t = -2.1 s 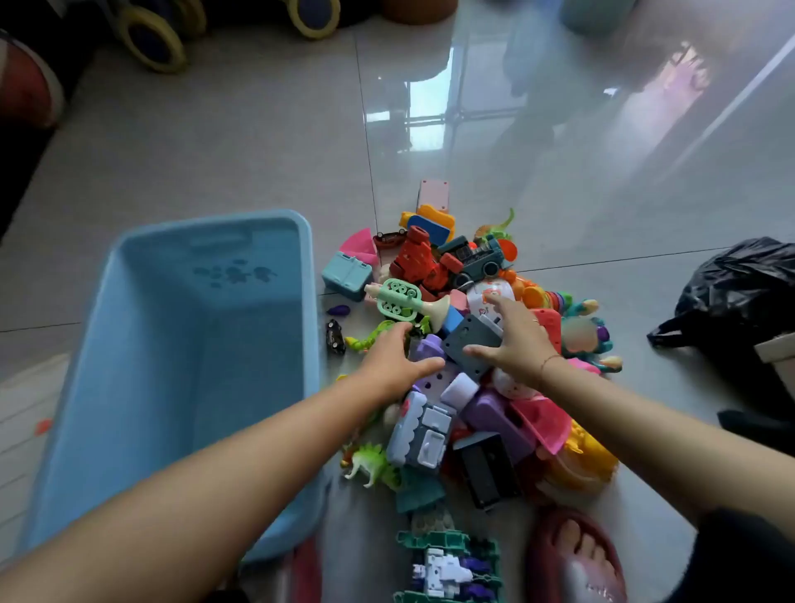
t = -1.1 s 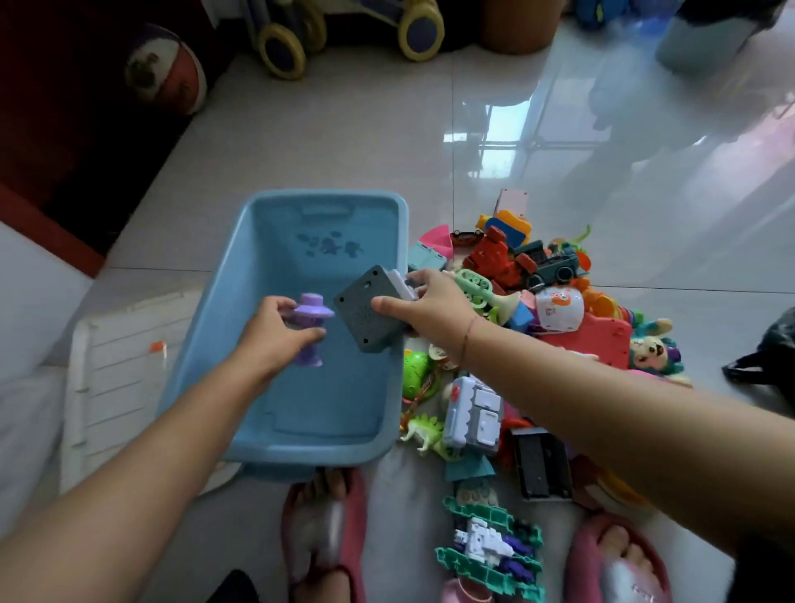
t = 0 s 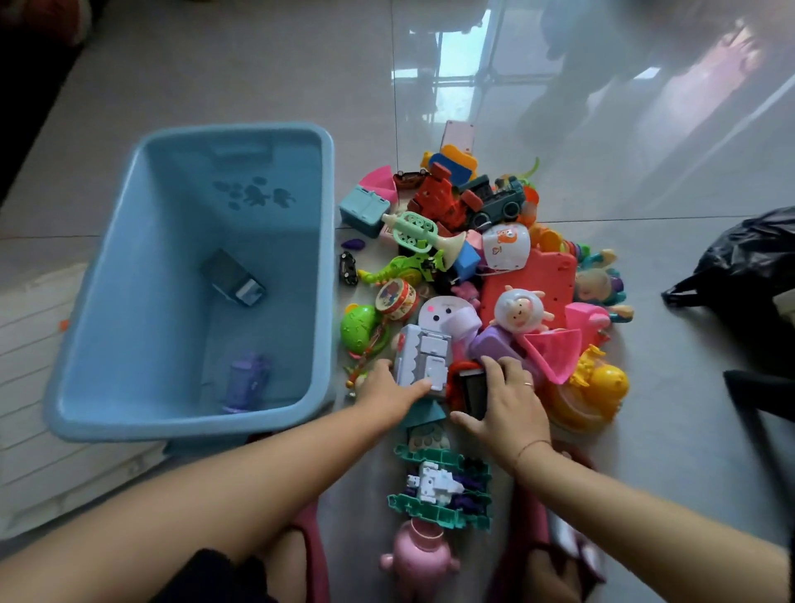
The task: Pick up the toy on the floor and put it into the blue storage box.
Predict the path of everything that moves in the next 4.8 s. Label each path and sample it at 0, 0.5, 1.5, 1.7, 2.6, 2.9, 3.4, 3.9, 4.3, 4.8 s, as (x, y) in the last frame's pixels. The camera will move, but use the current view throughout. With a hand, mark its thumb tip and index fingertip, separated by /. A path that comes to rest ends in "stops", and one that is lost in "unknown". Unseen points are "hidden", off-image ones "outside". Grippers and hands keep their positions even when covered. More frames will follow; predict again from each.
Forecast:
light gray toy case with red dot: (422, 361) (360, 236) (253, 307) stops
black rectangular toy tray: (476, 392) (452, 239) (300, 336) (300, 336) (300, 336) (300, 336) (300, 336) (300, 336) hidden hidden
green toy dinosaur: (376, 384) (376, 384) (376, 384) (391, 390) (199, 258) (229, 305) (276, 378) stops
teal, white and purple robot toy: (440, 487) (440, 487) (440, 487) (437, 481) (336, 190) (298, 275) stops
doll in blue dress: (424, 412) (424, 412) (424, 412) (424, 412) (424, 412) (424, 412) (413, 384) (419, 388) (345, 289) (290, 295)
pink triangular toy container: (554, 352) (554, 352) (554, 352) (554, 352) (554, 352) (554, 352) (549, 345) (544, 337) (470, 219) (301, 333)
left hand: (431, 378)/(394, 364) (350, 272)/(339, 258) (393, 411)/(395, 365) (360, 431)/(377, 375) (224, 286)/(179, 262) (238, 312)/(216, 274) (418, 389)/(397, 380) (436, 400)/(422, 396) (344, 322)/(360, 310) (248, 296)/(197, 259)
right hand: (454, 406)/(486, 351) (423, 225)/(460, 196) (440, 532)/(436, 432) (445, 518)/(439, 427) (312, 196)/(296, 211) (349, 249)/(367, 236) (524, 356)/(555, 320) (526, 349)/(547, 316) (443, 211)/(451, 202) (416, 251)/(417, 243)

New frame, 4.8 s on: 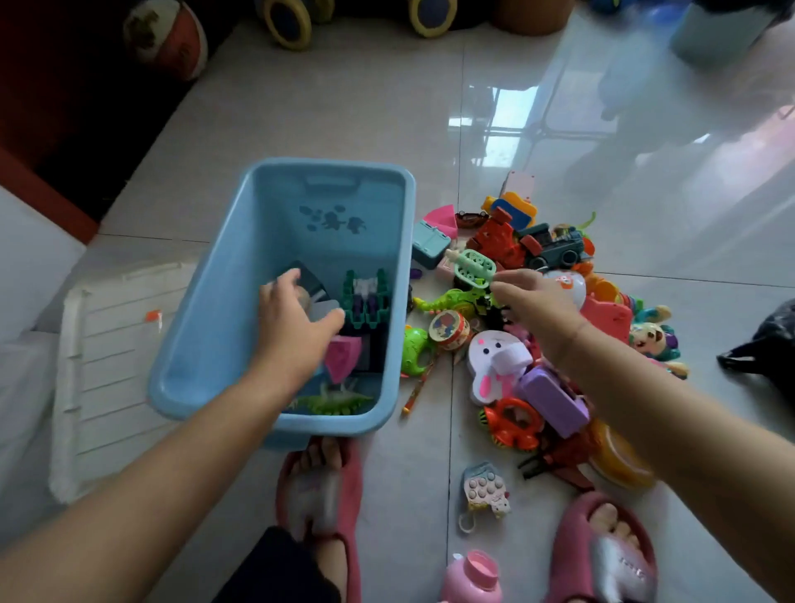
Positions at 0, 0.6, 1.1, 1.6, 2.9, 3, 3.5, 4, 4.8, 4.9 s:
doll in blue dress: (372, 311) (319, 309) stops
small lavender cup: (511, 361) (509, 358) (410, 254) (314, 251) stops
round white sheep toy: (567, 354) (560, 354) (491, 268) (359, 249) stops
red rattle drum with stick: (448, 329) (448, 329) (448, 329) (448, 329) (456, 210) (353, 172) (281, 311) stops
purple rectangular toy box: (553, 400) (553, 400) (553, 400) (553, 400) (533, 290) (469, 265) (408, 304) (356, 339) stops
white and pink bunny toy: (492, 366) (492, 366) (492, 366) (492, 366) (492, 366) (492, 366) (492, 366) (492, 366) (531, 335) (530, 304)
orange ring rattle: (512, 423) (512, 423) (512, 423) (512, 423) (512, 423) (512, 423) (512, 423) (505, 429) (598, 351) (606, 309)
left hand: (337, 309)/(297, 272) (523, 372)/(505, 339) (431, 252)/(424, 255) (420, 252)/(391, 222) (481, 195)/(469, 195) (377, 155)/(371, 152) (431, 293)/(405, 263) (481, 372)/(458, 383) (525, 350)/(527, 354) (519, 320)/(525, 323)
right hand: (489, 286)/(488, 279) (552, 369)/(568, 324) (492, 264)/(503, 253) (495, 262)/(503, 260) (541, 271)/(533, 274) (478, 251)/(472, 253) (504, 329)/(512, 318) (511, 419)/(519, 413) (612, 310)/(579, 318) (617, 268)/(578, 271)

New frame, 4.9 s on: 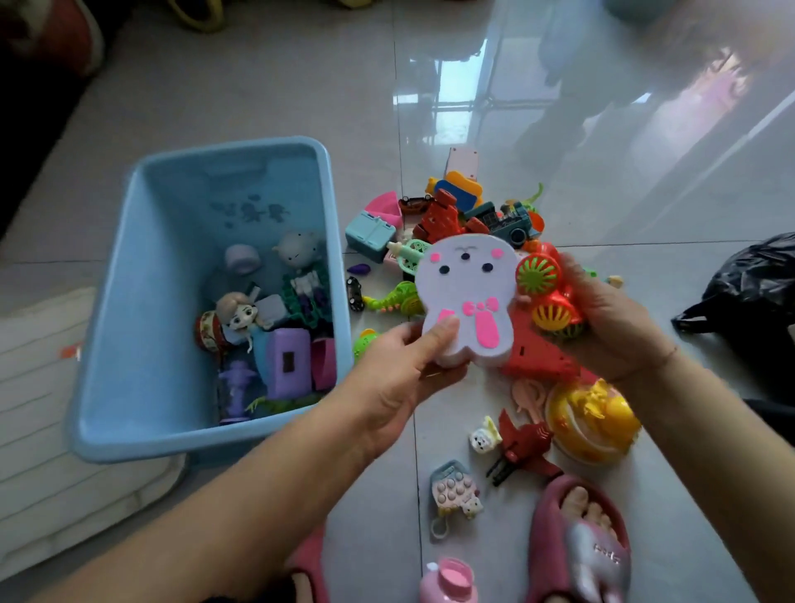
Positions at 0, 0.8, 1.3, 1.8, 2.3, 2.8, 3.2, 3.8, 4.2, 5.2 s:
white and pink bunny toy: (467, 298) (220, 381) stops
orange ring rattle: (549, 293) (299, 384) stops
pop-button keychain toy: (455, 489) (455, 489) (455, 489) (457, 495) (458, 360) (344, 307) (279, 275) (279, 275) (279, 275) hidden
small white and yellow animal figure: (484, 436) (484, 436) (484, 436) (486, 443) (477, 265) (318, 271) (250, 274) (250, 274) (250, 274) hidden
pink pig-shaped bottle: (448, 583) (448, 583) (448, 583) (448, 583) (448, 583) (448, 583) (448, 583) outside (450, 592) (273, 251)
dark red winged toy with black legs: (523, 445) (523, 445) (523, 445) (523, 445) (523, 445) (523, 445) (523, 445) (520, 441) (519, 432) (257, 258)
left hand: (454, 321)/(464, 321) (225, 311)/(224, 294) (467, 480)/(463, 432) (444, 501)/(470, 457) (480, 398)/(456, 327) (295, 249)/(229, 194) (481, 528)/(477, 459) outside/(489, 534) outside/(466, 552) (279, 207)/(206, 170)
right hand: (555, 248)/(516, 255) (364, 286)/(348, 283) (486, 463)/(481, 412) (473, 438)/(476, 416) (489, 261)/(486, 261) (358, 208)/(368, 207) (483, 492)/(477, 457) (535, 495)/(511, 439) (529, 459)/(511, 409) (347, 229)/(369, 200)

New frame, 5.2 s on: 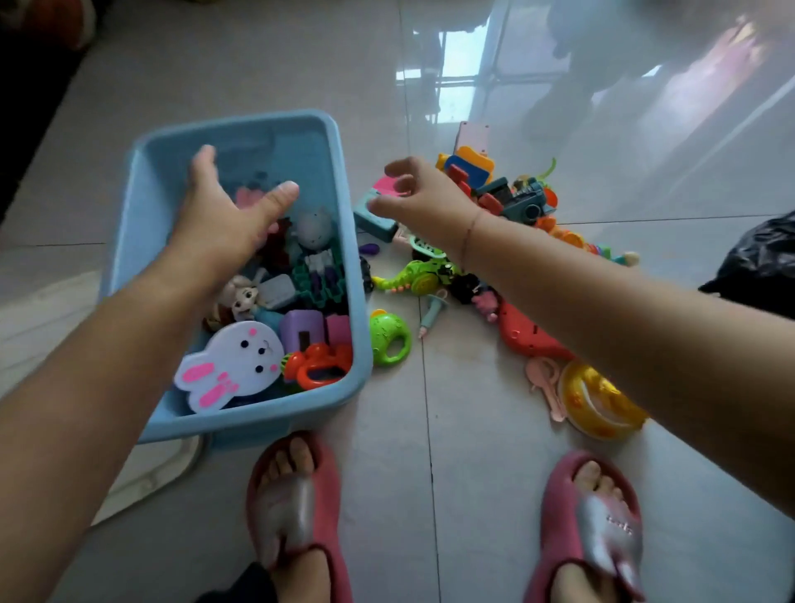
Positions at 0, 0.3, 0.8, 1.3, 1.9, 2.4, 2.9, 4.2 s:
red and white toy piano: (530, 331) (530, 331) (556, 301) (555, 303) (528, 208) (188, 150) (250, 224) (233, 236)
bright pink toy seat: (614, 330) (614, 330) (610, 322) (593, 320) (610, 235) (317, 193) (317, 269) (317, 269)
left hand: (296, 179)/(217, 141) (531, 327)/(502, 268) (531, 319)/(495, 302) (550, 298)/(533, 311) (499, 222)/(502, 217) (195, 187)/(162, 159) (216, 185)/(227, 221) (182, 244)/(216, 263)
right hand: (365, 203)/(385, 173) (595, 363)/(620, 332) (590, 325)/(623, 299) (580, 333)/(594, 294) (604, 223)/(597, 205) (278, 201)/(305, 164) (291, 205)/(310, 174) (253, 261)/(267, 236)

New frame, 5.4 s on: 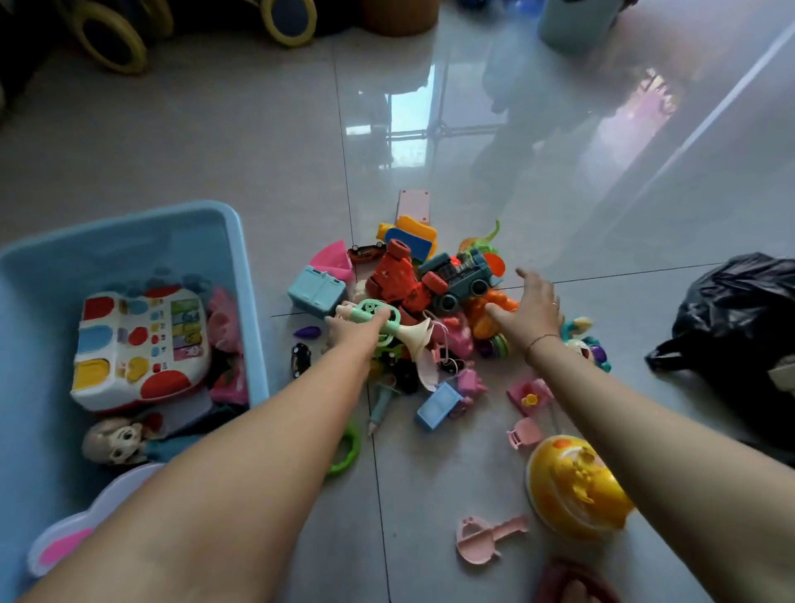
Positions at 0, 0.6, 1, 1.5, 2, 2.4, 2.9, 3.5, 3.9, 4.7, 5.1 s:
mint green toy trumpet: (384, 324) (389, 316) (166, 316) (104, 508) stops
dark teal toy train: (456, 280) (452, 296) (434, 250) (117, 560) (168, 534) stops
lime green toy airplane: (367, 365) (367, 365) (367, 365) (367, 365) (367, 365) (321, 368) (248, 372) (124, 379) (144, 396) (177, 424) (177, 424)
light blue toy block: (439, 405) (439, 405) (439, 405) (439, 405) (439, 405) (440, 420) (460, 425) (266, 393) (249, 403) (222, 421) (222, 421)
green ring rattle: (344, 449) (344, 449) (344, 449) (344, 449) (344, 449) (344, 449) (344, 449) (344, 449) (344, 449) (342, 433) (358, 434)
teal toy pen with pink tip: (379, 407) (379, 407) (379, 407) (379, 407) (379, 407) (379, 407) (379, 407) (379, 407) (379, 407) (380, 425) (404, 415)
left hand: (390, 305)/(340, 318) (377, 291)/(362, 296) (164, 281)/(172, 283) (114, 468)/(104, 402) (180, 372)/(190, 354) (414, 368)/(410, 340) (371, 369)/(379, 362) (121, 389)/(118, 358) (299, 385)/(281, 321) (377, 451)/(330, 396) (390, 457)/(342, 396)
right hand: (486, 304)/(515, 273) (440, 317)/(463, 297) (424, 264)/(458, 237) (151, 562)/(147, 501) (406, 355)/(408, 334) (431, 442)/(433, 399) (471, 420)/(459, 411) (251, 420)/(249, 382) (393, 380)/(401, 342) (391, 450)/(370, 399) (410, 416)/(405, 397)

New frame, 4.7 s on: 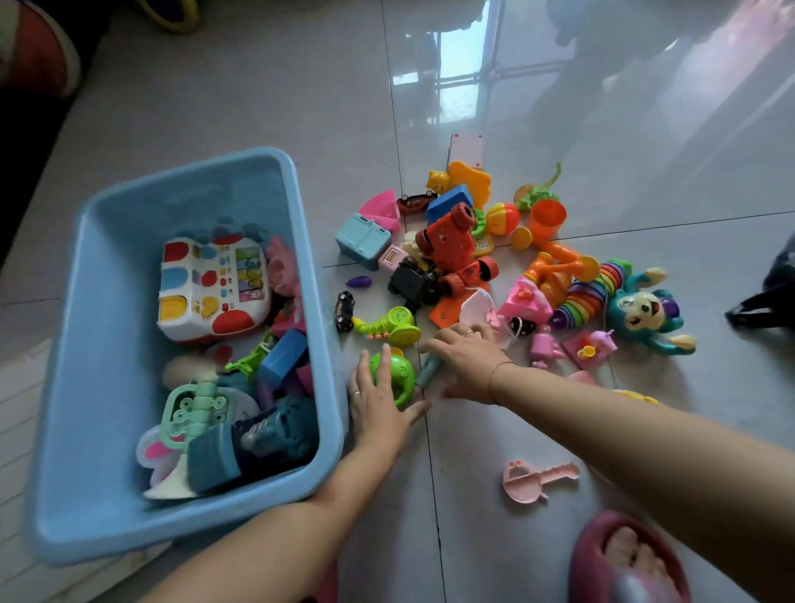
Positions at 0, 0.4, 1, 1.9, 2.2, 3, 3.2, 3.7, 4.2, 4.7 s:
green ring rattle: (393, 377) (407, 378) (166, 304) (263, 293) stops
teal toy pen with pink tip: (429, 370) (453, 361) (247, 294) hidden hidden hidden hidden hidden hidden hidden
lime green toy saxophone: (393, 327) (393, 327) (393, 327) (393, 327) (399, 322) (182, 273) (202, 327) (214, 338) stops
small black toy vehicle: hidden hidden hidden (494, 378) (493, 383) (286, 303) (274, 362) stops
white printed child's mask: (482, 313) (482, 313) (482, 313) (482, 313) (482, 313) (482, 313) (482, 313) (482, 313) (487, 327) (462, 279)
pink toy house: (525, 302) (525, 302) (525, 302) (525, 302) (525, 302) (525, 302) (525, 302) (525, 302) (512, 309) (500, 255)
left hand: (425, 394)/(381, 341) (439, 399)/(393, 341) (217, 315)/(110, 263) (450, 336)/(392, 303) (428, 339)/(378, 300) (235, 284)/(173, 241) (222, 318)/(159, 284) (509, 296)/(469, 273) (478, 313)/(475, 329) (444, 248)/(457, 269)
right hand: (440, 394)/(419, 346) (459, 362)/(454, 344) (263, 314)/(273, 286) (487, 394)/(481, 343) (488, 400)/(482, 360) (242, 353)/(255, 280) (224, 357)/(235, 284) (517, 320)/(530, 263) (505, 319)/(511, 278) (486, 261)/(495, 223)

